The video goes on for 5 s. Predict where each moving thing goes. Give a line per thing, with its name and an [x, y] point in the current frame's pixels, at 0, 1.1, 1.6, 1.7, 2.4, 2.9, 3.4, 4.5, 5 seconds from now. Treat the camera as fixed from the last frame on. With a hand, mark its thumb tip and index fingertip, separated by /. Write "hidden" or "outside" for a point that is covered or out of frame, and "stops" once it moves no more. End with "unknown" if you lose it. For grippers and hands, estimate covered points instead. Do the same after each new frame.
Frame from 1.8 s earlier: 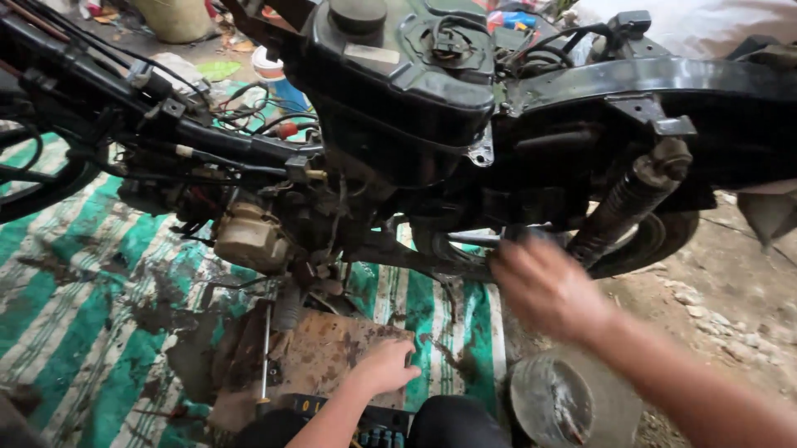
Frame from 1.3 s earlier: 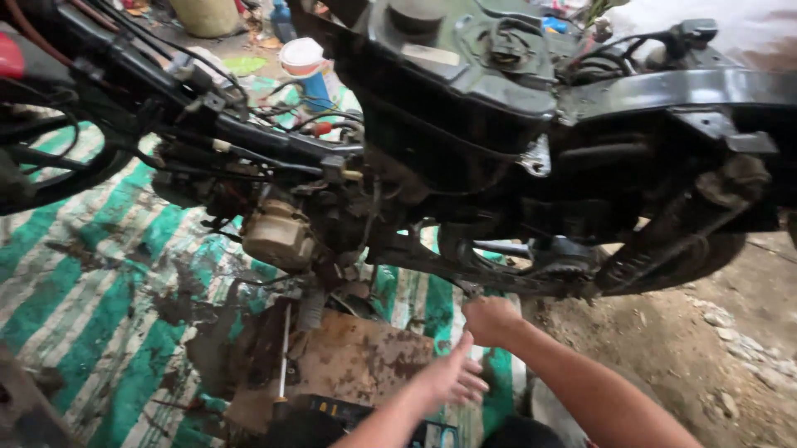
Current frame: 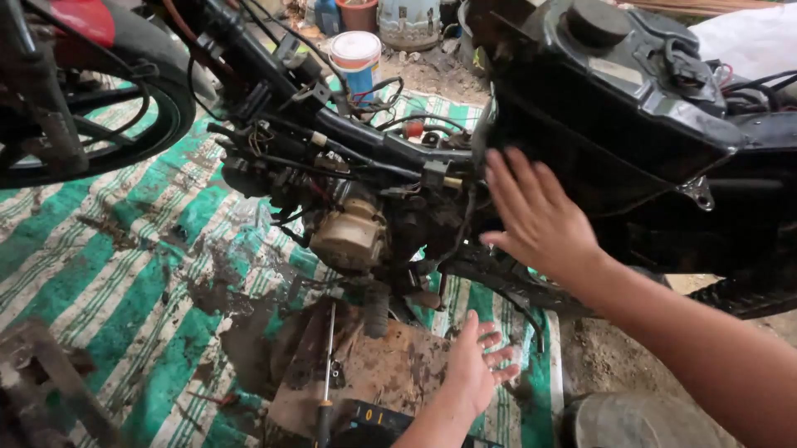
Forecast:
dark cleaning rag: [493, 156] [560, 220] [568, 223] [571, 224] [582, 229] hidden hidden [626, 431] [591, 330]
left hand: [468, 316]/[493, 325] [484, 320]/[496, 328] [505, 330]/[513, 337] [507, 329]/[512, 337] [491, 329]/[496, 332] [514, 344]/[514, 351] [524, 348]/[522, 357] [547, 365]/[542, 367] [528, 368]/[511, 362]
right hand: [485, 238]/[493, 168] [578, 244]/[558, 221] [478, 177]/[469, 136] [445, 130]/[455, 108] [592, 280]/[578, 250] [610, 434]/[619, 435] [594, 436]/[600, 436] [617, 442]/[617, 446] [619, 329]/[617, 317]

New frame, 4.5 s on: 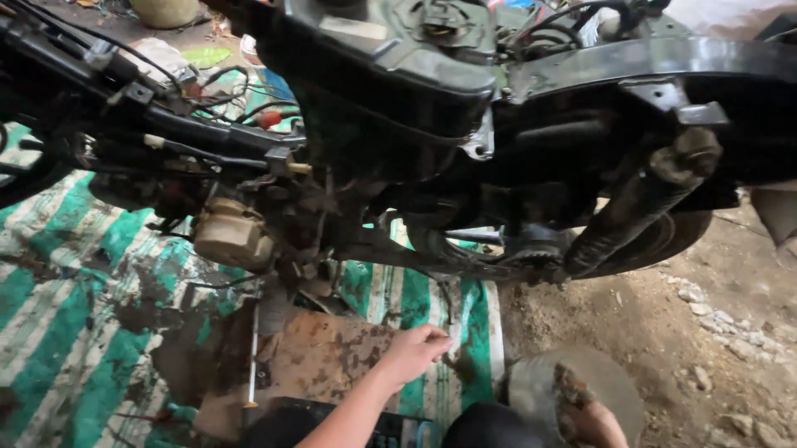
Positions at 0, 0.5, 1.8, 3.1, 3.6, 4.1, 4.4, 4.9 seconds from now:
dark cleaning rag: [572, 393] [467, 302] hidden hidden hidden hidden hidden [371, 181]
left hand: [447, 344]/[448, 346] [418, 352]/[412, 347] [403, 363]/[397, 341] [333, 226]/[327, 203] [331, 229]/[326, 200] [324, 232]/[329, 195] [324, 239]/[338, 224] [366, 304]/[376, 301]
right hand: [563, 406]/[566, 410] [488, 297]/[493, 283] [386, 206]/[387, 178] [365, 222]/[380, 186] [381, 198]/[380, 182] [374, 202]/[380, 194] [373, 196]/[373, 191] [367, 207]/[354, 184]

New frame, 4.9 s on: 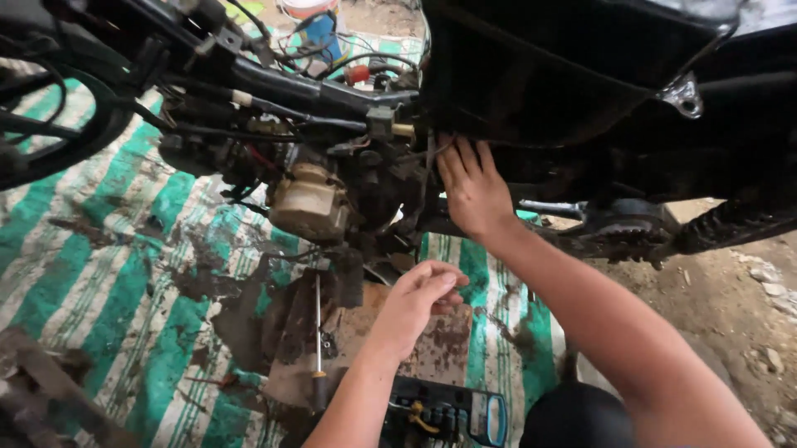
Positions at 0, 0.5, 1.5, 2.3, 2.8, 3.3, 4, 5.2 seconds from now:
dark cleaning rag: [458, 144] [470, 191] [493, 282] [485, 158] [492, 148] [465, 174] [615, 329] hidden
left hand: [455, 275]/[462, 273] [481, 283]/[482, 281] [507, 287]/[505, 271] [470, 304]/[466, 294] [473, 316]/[461, 310] [467, 312]/[459, 303] [500, 330]/[498, 313] [509, 335]/[501, 321]
right hand: [451, 173]/[439, 148] [455, 165]/[455, 161] [524, 268]/[530, 262] [478, 194]/[482, 179] [478, 188]/[487, 175] [464, 212]/[471, 212] [636, 328]/[631, 323] [595, 382]/[594, 387]

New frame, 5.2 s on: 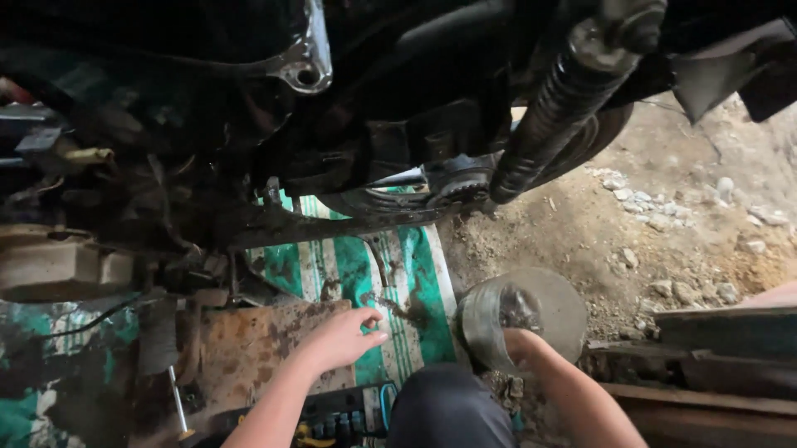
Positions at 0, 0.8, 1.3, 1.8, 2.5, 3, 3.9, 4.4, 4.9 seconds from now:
dark cleaning rag: hidden [520, 241] [467, 268] [527, 312] [518, 338] [612, 273] [647, 68] [565, 117] [532, 211]
left hand: [381, 338]/[377, 321] [372, 317]/[373, 301] [457, 270]/[462, 269] [494, 285]/[478, 279] [391, 326]/[390, 319] [342, 331]/[341, 329] [320, 362]/[319, 346] [306, 368]/[306, 350] [306, 368]/[303, 352]
right hand: [502, 341]/[503, 346] [628, 204]/[646, 192] [548, 330]/[543, 325] [511, 313]/[520, 304] [502, 333]/[520, 330] [623, 269]/[618, 247] [618, 93]/[624, 55] [531, 122]/[557, 132] [513, 213]/[535, 209]

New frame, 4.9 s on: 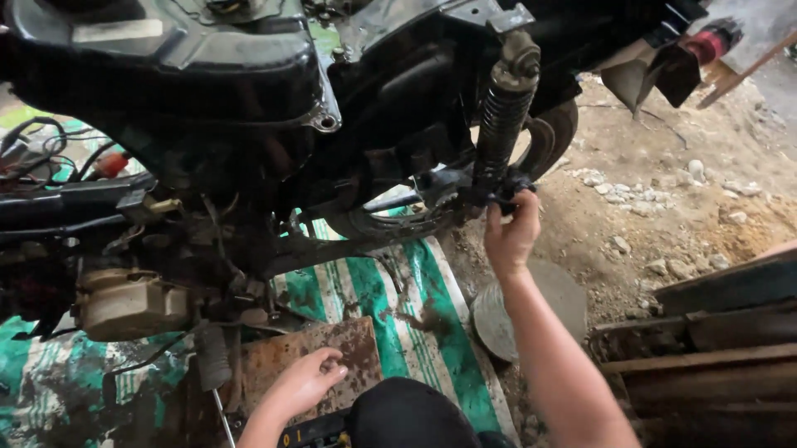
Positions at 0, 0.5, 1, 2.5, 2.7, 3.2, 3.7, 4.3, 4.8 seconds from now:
dark cleaning rag: [501, 193] [505, 136] [532, 306] [494, 186] [496, 196] [494, 217] [513, 175] [505, 183] [532, 283]
left hand: [343, 371]/[337, 360] [344, 370]/[337, 358] [346, 368]/[340, 357] [341, 354]/[336, 348] [343, 356]/[336, 348] [348, 358]/[342, 351] [350, 356]/[345, 347] [360, 355]/[355, 347] [355, 362]/[351, 352]
right hand: [494, 205]/[511, 198] [511, 130]/[544, 98] [533, 299]/[526, 295] [470, 179]/[510, 159] [473, 189]/[504, 173] [484, 214]/[510, 192] [516, 150]/[499, 143] [495, 155]/[478, 160] [530, 286]/[535, 284]

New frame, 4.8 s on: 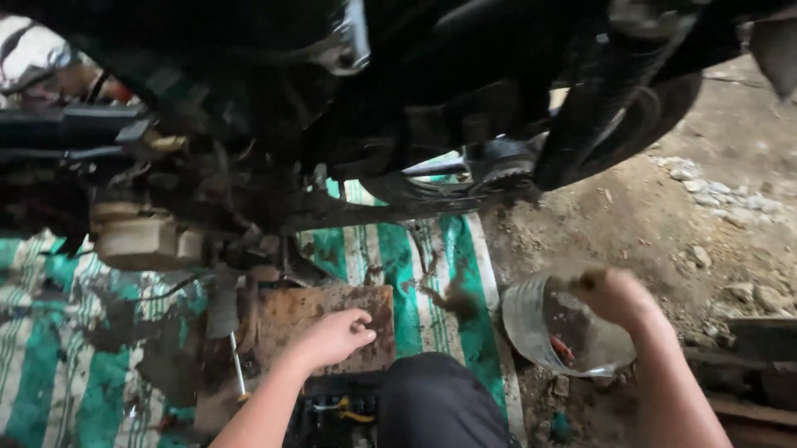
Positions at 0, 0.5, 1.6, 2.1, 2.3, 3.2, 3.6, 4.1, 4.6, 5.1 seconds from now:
dark cleaning rag: [578, 286] hidden [604, 331] [596, 351] [597, 349] [600, 337] [604, 331] [609, 325] [589, 332] [589, 320]
left hand: [367, 336]/[366, 323] [379, 335]/[375, 324] [583, 313]/[569, 319] [554, 310]/[554, 313] [554, 317]/[557, 313] [559, 327]/[563, 326] [559, 324]/[556, 306] [572, 335]/[568, 329] [582, 339]/[585, 336] [525, 295]/[531, 290]
right hand: [575, 289]/[582, 288] [555, 335]/[550, 330] [623, 313]/[629, 321] [602, 319]/[601, 322] [550, 323]/[552, 319] [624, 353]/[626, 340] [541, 324]/[540, 321] [640, 312]/[625, 295] [601, 312]/[586, 310] [591, 303]/[599, 314]

